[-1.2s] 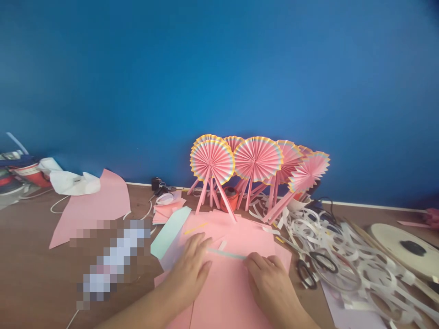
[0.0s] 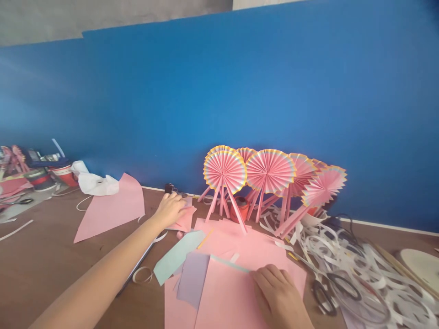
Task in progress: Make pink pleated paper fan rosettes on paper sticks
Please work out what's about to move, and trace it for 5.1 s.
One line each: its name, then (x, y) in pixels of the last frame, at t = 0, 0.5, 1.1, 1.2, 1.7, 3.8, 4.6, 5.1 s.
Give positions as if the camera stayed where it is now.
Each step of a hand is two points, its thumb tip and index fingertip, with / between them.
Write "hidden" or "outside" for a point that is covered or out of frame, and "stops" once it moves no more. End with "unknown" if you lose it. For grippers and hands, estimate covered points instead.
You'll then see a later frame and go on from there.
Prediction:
mint green paper piece: (178, 256) (178, 256) (178, 256) (178, 256) (178, 256) (228, 232) (221, 230) (223, 233)
black-handled scissors: (322, 281) (322, 281) (322, 281) (322, 281) (322, 281) hidden (259, 283) (255, 284)
left hand: (186, 207)/(186, 210) (187, 196)/(188, 199) (195, 204)/(195, 197) unknown
right hand: (263, 280)/(251, 282) (264, 280)/(251, 273) (258, 280)/(253, 286) stops

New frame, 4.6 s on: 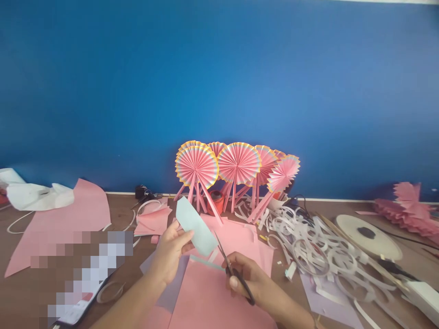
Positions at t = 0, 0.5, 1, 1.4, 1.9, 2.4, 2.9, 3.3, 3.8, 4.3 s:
mint green paper piece: (196, 227) (198, 229) (198, 229) (198, 231) (198, 231) (198, 230) (205, 238) (205, 238) (208, 243) (209, 243)
left hand: (198, 228)/(197, 220) (200, 231)/(200, 223) (200, 232)/(199, 221) (200, 232)/(198, 221) (200, 232)/(198, 220) (199, 233)/(198, 221) (206, 240)/(206, 228) (206, 240)/(206, 226) (211, 245)/(211, 231) (209, 238)/(211, 233)
right hand: (228, 280)/(226, 271) (224, 283)/(224, 272) (223, 285)/(225, 273) (222, 286)/(225, 273) (221, 290)/(225, 274) (220, 288)/(225, 273) stops

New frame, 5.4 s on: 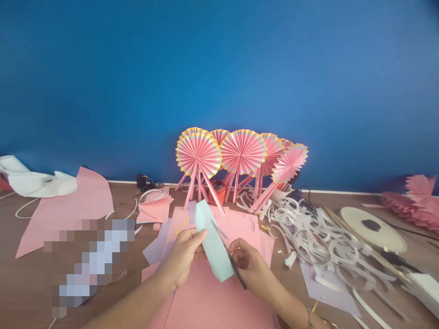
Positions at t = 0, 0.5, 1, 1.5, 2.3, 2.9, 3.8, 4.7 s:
mint green paper piece: (213, 241) (214, 245) (219, 253) (222, 259) (225, 268) (164, 235) (174, 229) (174, 229)
black-handled scissors: (230, 256) (230, 255) (230, 256) (231, 255) (232, 251) (269, 232) (271, 233) (272, 239)
thin mint green paper strip: hidden hidden hidden hidden hidden (214, 227) (218, 235) (245, 233)
left hand: (212, 229)/(217, 237) (211, 228)/(218, 236) (212, 228)/(218, 238) (216, 233)/(221, 246) (220, 237)/(223, 254) (202, 233)/(206, 236) (217, 238)/(222, 242) (221, 227)/(224, 236)
right hand: (230, 271)/(230, 256) (226, 267)/(231, 256) (227, 268)/(230, 256) (229, 267)/(230, 256) (225, 262)/(232, 253) (278, 241)/(273, 235) (279, 244)/(278, 241) (271, 238)/(268, 244)

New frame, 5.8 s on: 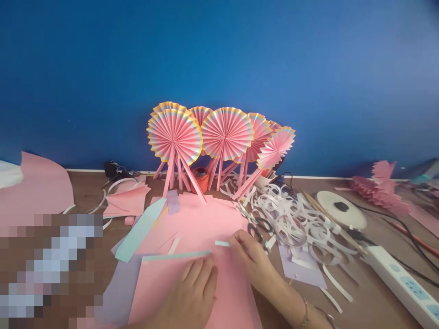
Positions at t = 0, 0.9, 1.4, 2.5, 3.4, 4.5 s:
left hand: (215, 292)/(217, 269) (214, 295)/(216, 269) (217, 296)/(217, 269) (219, 295)/(217, 271) (212, 288)/(216, 266) (209, 236)/(207, 249)
right hand: (233, 237)/(239, 251) (229, 242)/(235, 253) (229, 242)/(233, 254) (230, 243)/(233, 252) (234, 248)/(232, 253) (252, 218)/(248, 227)

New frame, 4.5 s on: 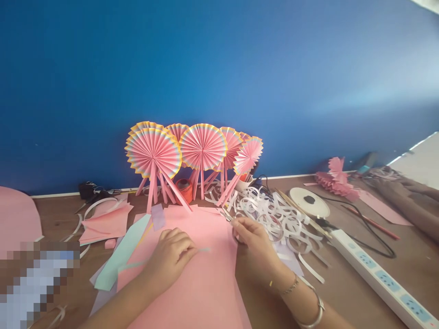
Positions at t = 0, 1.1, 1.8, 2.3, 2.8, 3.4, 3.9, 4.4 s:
mint green paper piece: (122, 252) (122, 251) (133, 226) (100, 257) stops
black-handled scissors: (232, 222) (232, 222) (232, 222) (235, 233) (236, 230) (228, 221) (201, 223) (201, 227)
small lilac paper piece: (158, 217) (158, 217) (158, 217) (158, 217) (160, 213) (174, 212) (190, 232) (176, 229)
left hand: (195, 246)/(194, 259) (135, 236)/(136, 227) (140, 232)/(144, 236) (117, 210)/(122, 218) (158, 232)/(163, 235) (154, 225)/(155, 225) (180, 247)/(177, 251) (176, 239)/(174, 247)
right hand: (233, 222)/(232, 231) (244, 229)/(242, 227) (252, 232)/(242, 227) (246, 231)/(240, 227) (249, 234)/(240, 230) (229, 224)/(222, 218) (193, 227)/(201, 217) (192, 234)/(198, 224)

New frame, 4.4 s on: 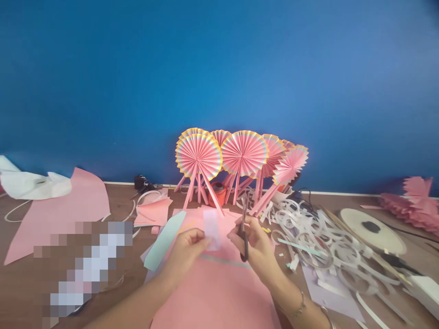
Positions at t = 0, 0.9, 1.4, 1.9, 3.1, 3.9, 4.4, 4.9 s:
black-handled scissors: (244, 232) (217, 264) (217, 262) (217, 262) stops
small lilac paper piece: (211, 229) (199, 222) (200, 223) (200, 224) (197, 226) (202, 233) (205, 238) (208, 242)
left hand: (214, 239)/(211, 246) (205, 229)/(206, 228) (206, 229)/(208, 228) (206, 229)/(208, 228) (201, 223)/(199, 230) (207, 229)/(198, 240) (211, 233)/(207, 240) (213, 237)/(209, 244)
right hand: (229, 237)/(235, 229) (203, 278)/(209, 268) (203, 278)/(209, 267) (204, 276)/(209, 268) (202, 275)/(210, 271) (204, 274)/(212, 269) (205, 272)/(212, 265) (206, 270)/(214, 267)

